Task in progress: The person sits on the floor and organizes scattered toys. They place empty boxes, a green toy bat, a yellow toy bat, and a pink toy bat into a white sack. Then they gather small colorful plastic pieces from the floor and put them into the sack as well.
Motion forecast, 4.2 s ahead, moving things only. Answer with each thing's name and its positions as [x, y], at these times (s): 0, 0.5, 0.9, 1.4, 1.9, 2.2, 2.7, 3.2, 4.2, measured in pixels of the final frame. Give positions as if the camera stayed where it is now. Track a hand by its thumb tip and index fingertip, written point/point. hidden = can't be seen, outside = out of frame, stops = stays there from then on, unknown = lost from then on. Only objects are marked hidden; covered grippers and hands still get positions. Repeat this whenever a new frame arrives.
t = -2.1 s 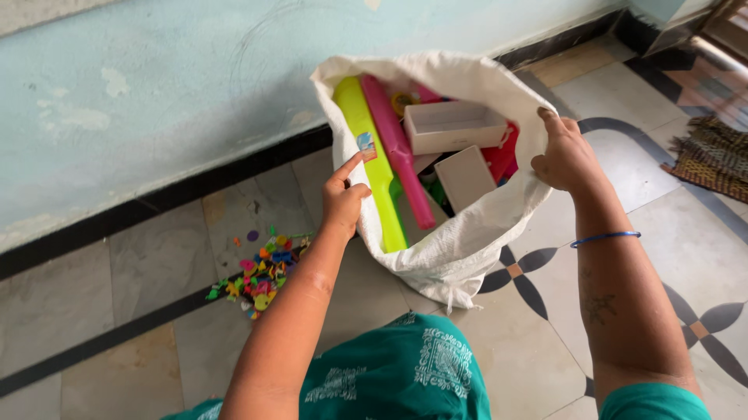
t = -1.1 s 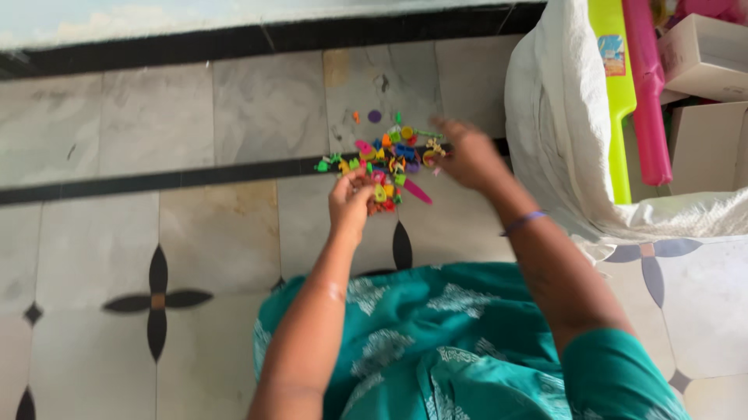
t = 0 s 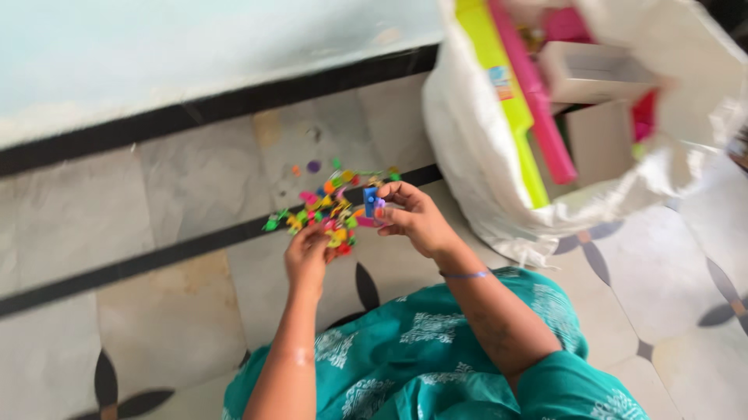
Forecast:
pile of small colorful plastic pieces: [330, 210] [330, 210] [330, 210] [330, 210] [353, 219] [334, 222] [348, 233] [368, 226] [367, 248]
blue and purple toy pieces: [373, 203] [614, 118] [586, 196] stops
pink and yellow plastic discs: [309, 197] [309, 197] [309, 197] [309, 197] [309, 197] [309, 197] [309, 197] [352, 213] [350, 234]
left hand: [328, 237]/[325, 228] [327, 242]/[323, 233] [320, 252]/[315, 242] [284, 223]/[278, 219] [356, 172]/[331, 165] [412, 204]/[402, 180] [299, 231]/[271, 219] [348, 232]/[331, 208] [315, 260]/[293, 252]
right hand: [383, 213]/[383, 198] [616, 126]/[630, 112] [448, 239]/[434, 207] [401, 241]/[394, 218] [403, 233]/[396, 209] [407, 238]/[401, 209] [412, 251]/[407, 229] [412, 246]/[409, 226] [416, 249]/[417, 220]

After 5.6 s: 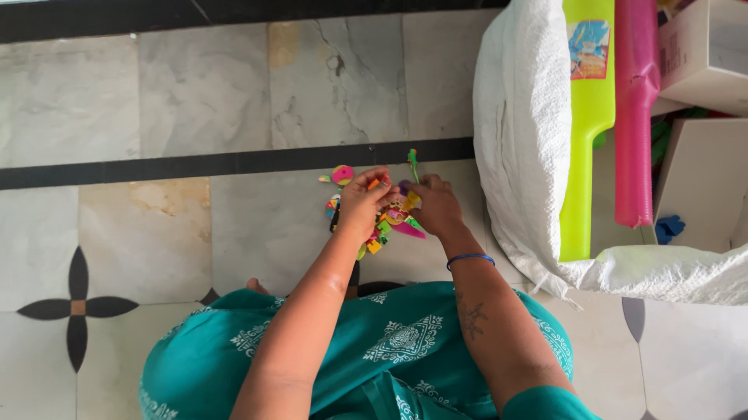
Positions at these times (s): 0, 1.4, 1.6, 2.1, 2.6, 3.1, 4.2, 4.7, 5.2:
handful of orange and red toy pieces: [376, 182] [304, 244] [295, 255] [544, 167] hidden hidden hidden hidden hidden
small yellow toy piece: [411, 202] outside outside hidden hidden hidden hidden hidden hidden
tan and green toy figures: hidden hidden hidden hidden hidden hidden [406, 195] [455, 160] outside
left hand: [388, 181]/[387, 171] [285, 220]/[296, 222] [275, 226]/[289, 231] [563, 121]/[561, 121] [371, 181]/[347, 141] [330, 217]/[314, 182] [338, 217]/[326, 186] [347, 208]/[339, 178] [342, 202]/[330, 174]
right hand: [414, 215]/[407, 187] outside outside outside outside [396, 225]/[399, 189] [411, 201]/[416, 193] [466, 206]/[474, 196] outside

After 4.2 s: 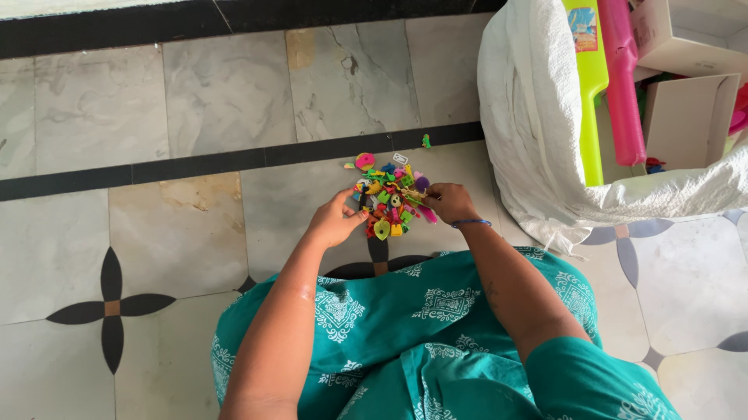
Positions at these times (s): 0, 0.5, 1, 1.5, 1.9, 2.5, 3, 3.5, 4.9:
tan and green toy figures: [415, 198] [482, 148] outside [679, 144] [679, 144] hidden hidden hidden hidden
white tag with green and orange bits: [400, 159] [400, 159] [400, 159] [400, 159] [400, 159] [400, 159] [401, 160] [462, 117] hidden
left hand: [366, 214]/[350, 188] [373, 206]/[362, 180] [366, 202]/[350, 179] [369, 207]/[353, 183] [372, 211]/[356, 183] [380, 215]/[370, 187] [382, 213]/[370, 187] [378, 202]/[367, 174] [366, 195]/[346, 171]
right hand: [426, 200]/[429, 193] [504, 178]/[511, 169] outside [734, 96]/[737, 65] [429, 160]/[429, 141] [413, 146]/[409, 141] [401, 164]/[405, 158] [485, 99]/[464, 94] [396, 143]/[399, 131]

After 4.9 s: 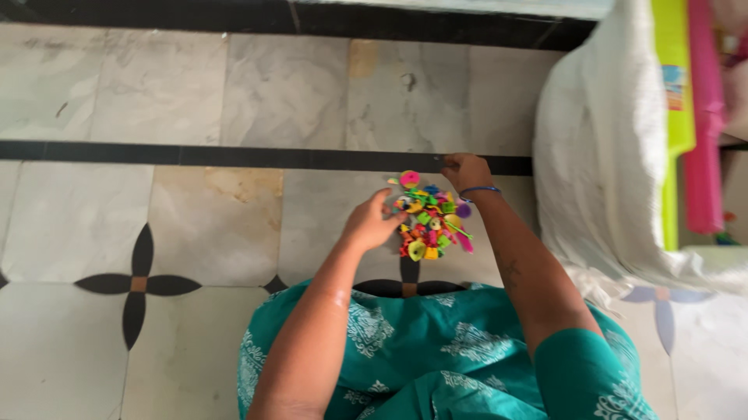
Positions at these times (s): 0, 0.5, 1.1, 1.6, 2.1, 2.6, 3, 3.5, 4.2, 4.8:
pink and yellow plastic discs: [409, 178] [409, 181] hidden hidden hidden [531, 186] outside outside [722, 205] [722, 205]
thin green plastic stick: [458, 230] [458, 230] [458, 230] [458, 230] [458, 230] [458, 230] [458, 230] [458, 230] [458, 230] [451, 212]
left hand: [406, 217]/[388, 188] [412, 218]/[395, 194] [409, 219]/[393, 195] [403, 209]/[385, 188] [396, 197]/[378, 180] [398, 189]/[381, 172] [396, 189]/[377, 169] [392, 194]/[374, 174] [394, 200]/[378, 179] [392, 203]/[377, 183]
right hand: [441, 168]/[446, 156] [407, 193]/[405, 172] [427, 173]/[433, 178] [420, 182]/[417, 180] [392, 193]/[394, 186] [546, 167]/[531, 153] outside outside [456, 231]/[459, 220] [449, 214]/[451, 208]

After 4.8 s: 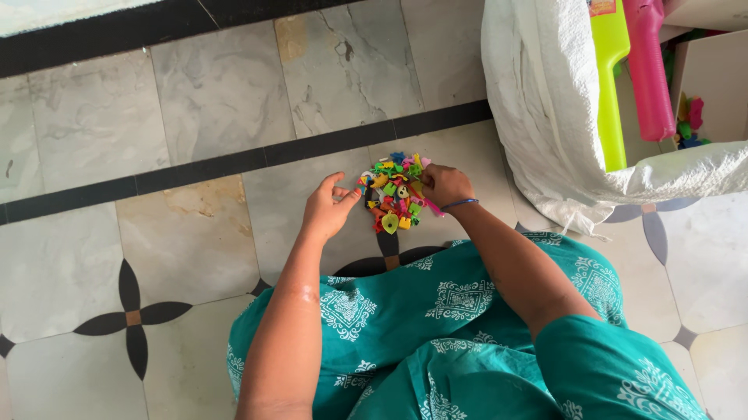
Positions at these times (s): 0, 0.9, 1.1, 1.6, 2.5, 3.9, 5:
thin green plastic stick: [418, 187] outside outside hidden hidden hidden hidden
yellow-green round toy piece: [389, 222] [389, 222] [389, 222] [389, 222] [389, 222] [379, 187] [673, 118]
left hand: [358, 193]/[340, 175] [338, 211]/[313, 192] [331, 228]/[305, 211] [335, 234]/[308, 213] [463, 247]/[424, 205] [377, 190]/[376, 176] outside
right hand: [425, 187]/[426, 180] outside outside [603, 223]/[623, 192] [527, 282]/[520, 248] [465, 210]/[461, 192] [439, 224]/[438, 187]

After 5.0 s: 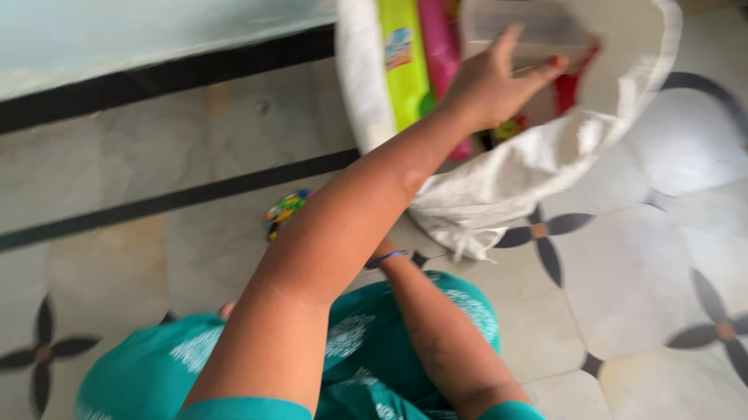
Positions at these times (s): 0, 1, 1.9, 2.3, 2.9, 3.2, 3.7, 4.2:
small green plastic block: hidden hidden [326, 199] [317, 205] [309, 201] [309, 202] [302, 197] [302, 199]
left hand: [572, 65]/[521, 12] [300, 222]/[305, 201] [330, 208]/[322, 195] [335, 206]/[336, 192] [332, 204]/[332, 192] [331, 202]/[334, 197] [322, 197]/[327, 191] [327, 200]/[326, 191]
right hand: [328, 233]/[324, 199] [353, 234]/[352, 218] [340, 212]/[342, 205] [344, 205]/[347, 201] [344, 200]/[343, 196] [344, 201]/[340, 196] [351, 192]/[346, 187] [350, 194]/[347, 184]

